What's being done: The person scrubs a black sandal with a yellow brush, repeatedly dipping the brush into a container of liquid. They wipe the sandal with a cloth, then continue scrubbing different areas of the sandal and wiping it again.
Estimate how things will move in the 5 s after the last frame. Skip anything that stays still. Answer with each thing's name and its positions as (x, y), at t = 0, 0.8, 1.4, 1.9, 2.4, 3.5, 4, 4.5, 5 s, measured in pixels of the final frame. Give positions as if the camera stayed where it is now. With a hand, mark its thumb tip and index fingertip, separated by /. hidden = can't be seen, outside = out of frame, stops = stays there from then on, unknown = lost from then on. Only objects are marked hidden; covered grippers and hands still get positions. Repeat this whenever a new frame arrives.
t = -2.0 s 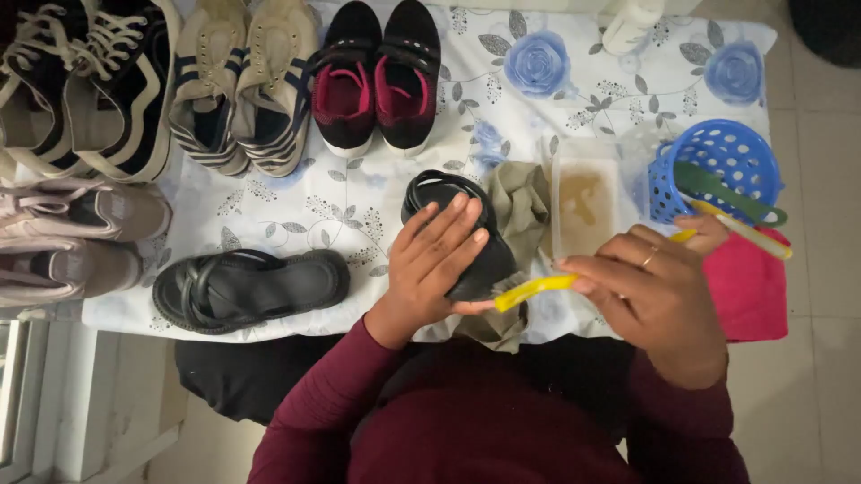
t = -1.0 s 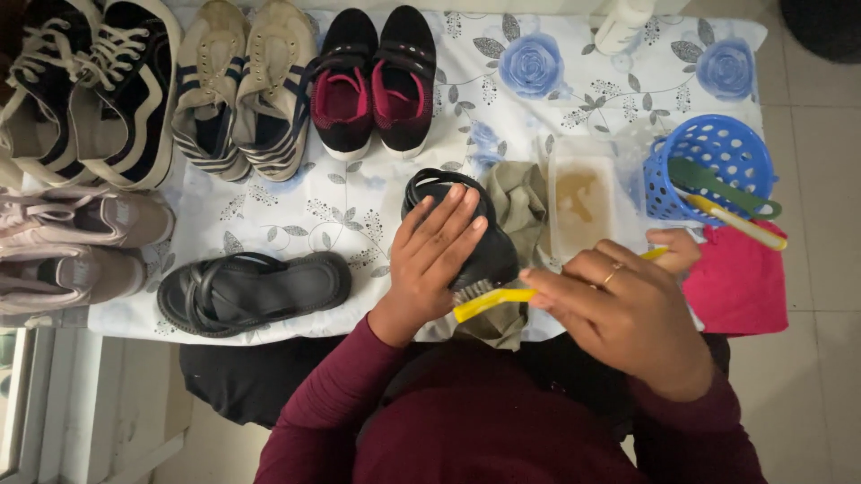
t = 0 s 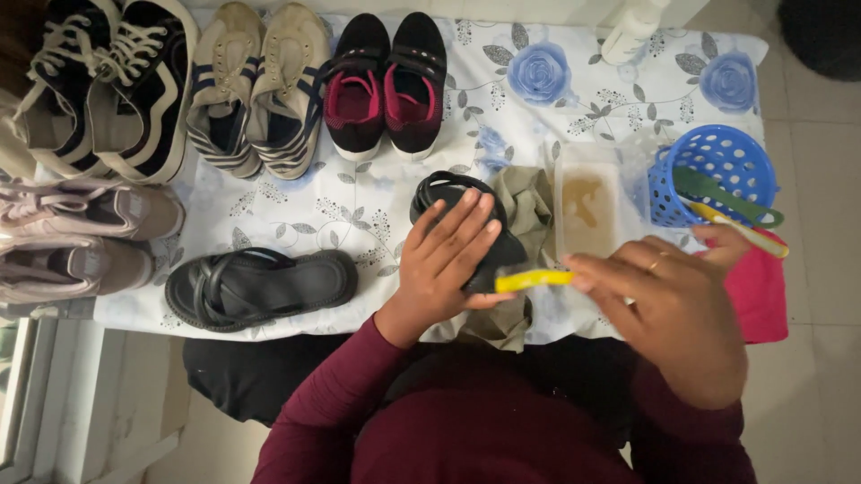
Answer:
yellow brush: (572, 277) (575, 270) (561, 284) (555, 287) (584, 293) (568, 286) (551, 282) (555, 293) (539, 293)
left hand: (517, 298)/(499, 224) (518, 304)/(500, 228) (519, 305)/(503, 228) (521, 307)/(504, 228) (500, 306)/(506, 232) (504, 304)/(511, 224) (515, 295)/(506, 224) (496, 261)/(509, 226) (491, 263)/(512, 229)
right hand: (577, 280)/(571, 266) (579, 269)/(565, 256) (560, 279)/(549, 262) (554, 280)/(544, 265) (584, 286)/(581, 277) (556, 287)/(558, 271) (540, 283)/(537, 262) (534, 294)/(543, 279) (516, 300)/(516, 281)

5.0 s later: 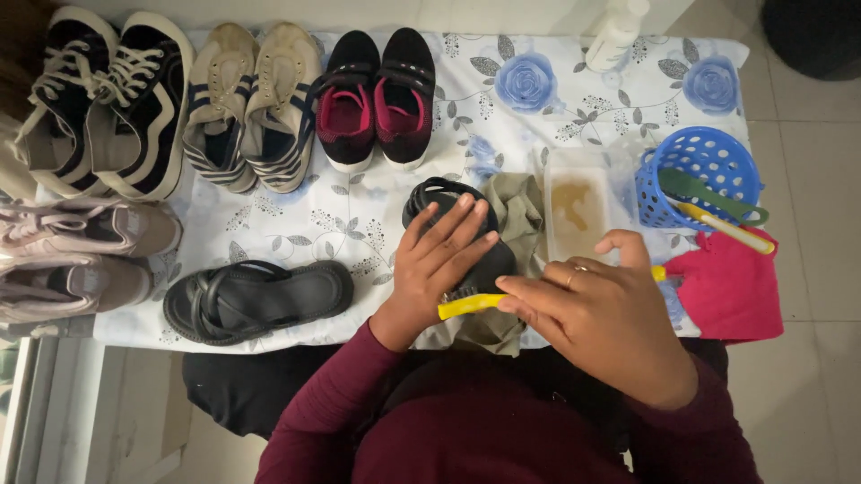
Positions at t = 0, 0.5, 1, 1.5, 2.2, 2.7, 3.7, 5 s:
yellow brush: (525, 296) (531, 284) (539, 295) (531, 268) (539, 276) (537, 276) (521, 275) (523, 285)
left hand: (477, 268)/(496, 235) (493, 305)/(485, 233) (481, 261)/(493, 239) (480, 302)/(466, 242) (490, 314)/(479, 265) (474, 318)/(466, 268) (468, 327)/(453, 267) (465, 316)/(453, 261)
right hand: (502, 303)/(502, 285) (526, 283)/(511, 271) (528, 291)/(531, 280) (529, 260)/(511, 256) (543, 272)/(526, 270) (542, 273)/(524, 269) (520, 270)/(504, 267) (529, 279)/(505, 274)

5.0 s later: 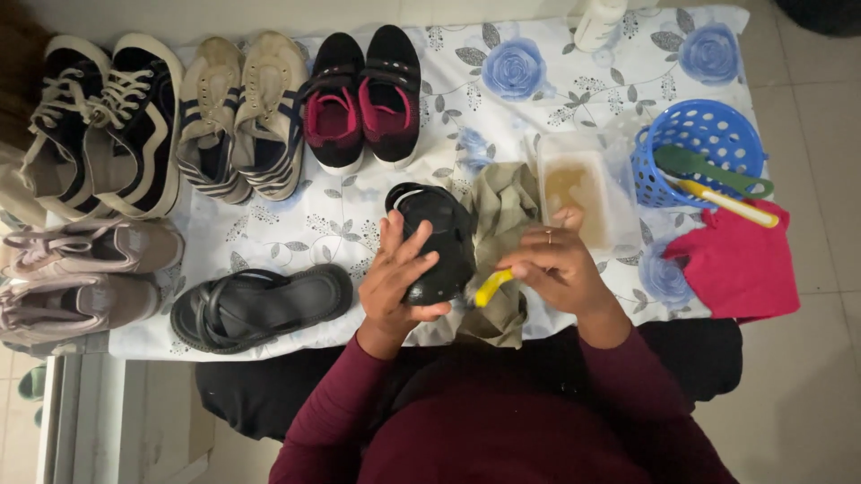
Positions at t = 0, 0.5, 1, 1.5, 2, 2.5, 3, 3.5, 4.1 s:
black strappy sandal: (437, 243) (439, 244) (436, 243) (437, 241) (434, 243) (439, 245) (442, 242) (440, 243) (483, 249)
yellow brush: (509, 274) (501, 278) (520, 253) (513, 264) (519, 248) (518, 240) (516, 252) (529, 258) (632, 240)
left hand: (454, 309)/(440, 254) (462, 311)/(446, 252) (455, 307)/(437, 247) (454, 305)/(434, 245) (455, 305)/(433, 245) (471, 306)/(446, 248) (489, 303)/(466, 247) (490, 304)/(466, 249) (523, 330)/(501, 254)
right hand: (514, 268)/(491, 264) (508, 286)/(488, 271) (524, 234)/(498, 215) (525, 252)/(503, 248) (532, 237)/(511, 225) (530, 221)/(503, 209) (510, 237)/(479, 228) (553, 231)/(518, 215) (613, 246)/(620, 205)

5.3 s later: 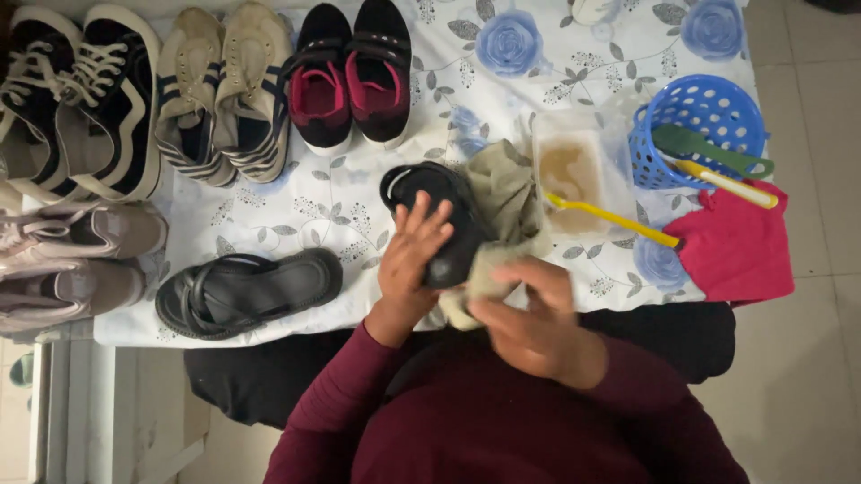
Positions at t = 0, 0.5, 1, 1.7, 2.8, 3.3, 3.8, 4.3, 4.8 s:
black strappy sandal: (441, 225) (428, 211) (432, 239) (432, 232) (434, 190) (434, 189) (426, 187) (445, 177) (447, 173)
olive-beige cloth: (500, 235) (483, 225) (491, 211) (498, 213) (508, 224) stops
left hand: (461, 294)/(452, 225) (454, 270)/(459, 244) (468, 309)/(437, 258) (464, 315)/(429, 269) (467, 296)/(430, 228) (475, 285)/(445, 219) (463, 284)/(434, 207) (469, 277)/(458, 202) (475, 269)/(463, 201)
right hand: (486, 311)/(475, 308) (452, 269)/(476, 278) (484, 233)/(499, 252) (459, 266)/(448, 199) (456, 283)/(457, 218) (492, 267)/(471, 222) (484, 273)/(465, 259) (485, 249)/(475, 230) (484, 260)/(473, 219)

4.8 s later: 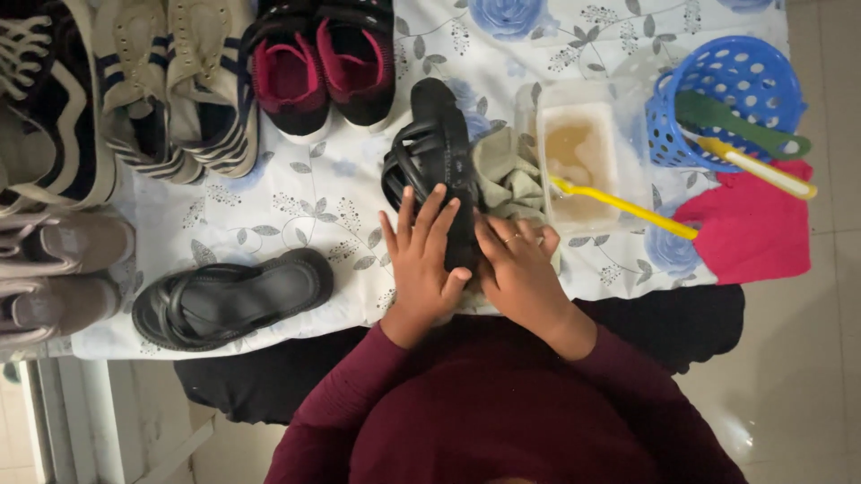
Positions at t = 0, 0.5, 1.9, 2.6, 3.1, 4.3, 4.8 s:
black strappy sandal: (439, 171) (436, 161) (472, 159) (464, 154) (434, 163) (433, 168) (441, 166)
yellow brush: (626, 206) (612, 201) (606, 213) (606, 215) (507, 230) (515, 248) (518, 246)
left hand: (475, 282)/(459, 199) (517, 288)/(501, 207) (553, 267)/(568, 205) (554, 262)/(549, 196) (437, 280)/(408, 179) (490, 287)/(432, 188) (482, 286)/(446, 188)
right hand: (483, 258)/(469, 215) (607, 221)/(605, 177) (633, 252)/(612, 215) (621, 239)/(607, 213) (529, 246)/(507, 228) (529, 260)/(521, 260) (531, 256)/(521, 250)

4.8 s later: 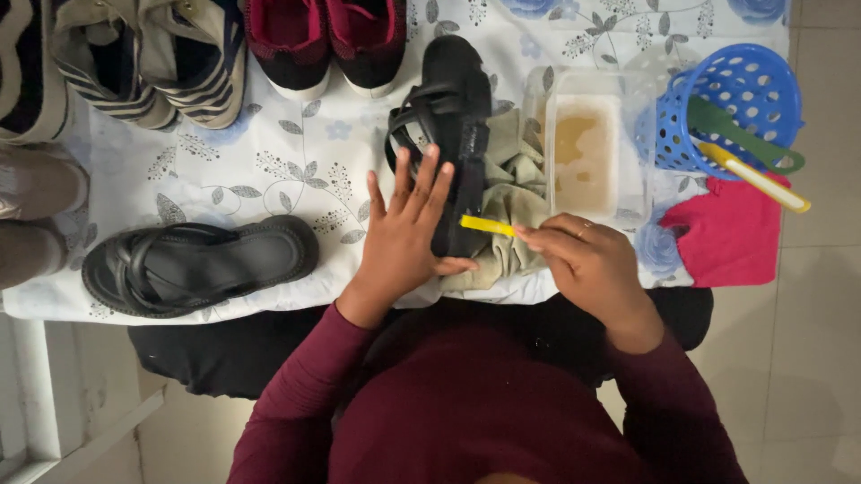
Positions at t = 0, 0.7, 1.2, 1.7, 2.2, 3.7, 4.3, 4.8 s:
yellow brush: (518, 233) (528, 242) (526, 243) (525, 241) (514, 203) (531, 194) (521, 206) (520, 208)
left hand: (477, 270)/(452, 165) (473, 269)/(469, 177) stops
right hand: (533, 244)/(523, 237) (547, 249)/(538, 252) (544, 248)/(538, 252) (533, 252)/(526, 244) (500, 208)/(517, 207) (518, 189)/(537, 197) (510, 211)/(526, 211) (505, 213)/(523, 215)

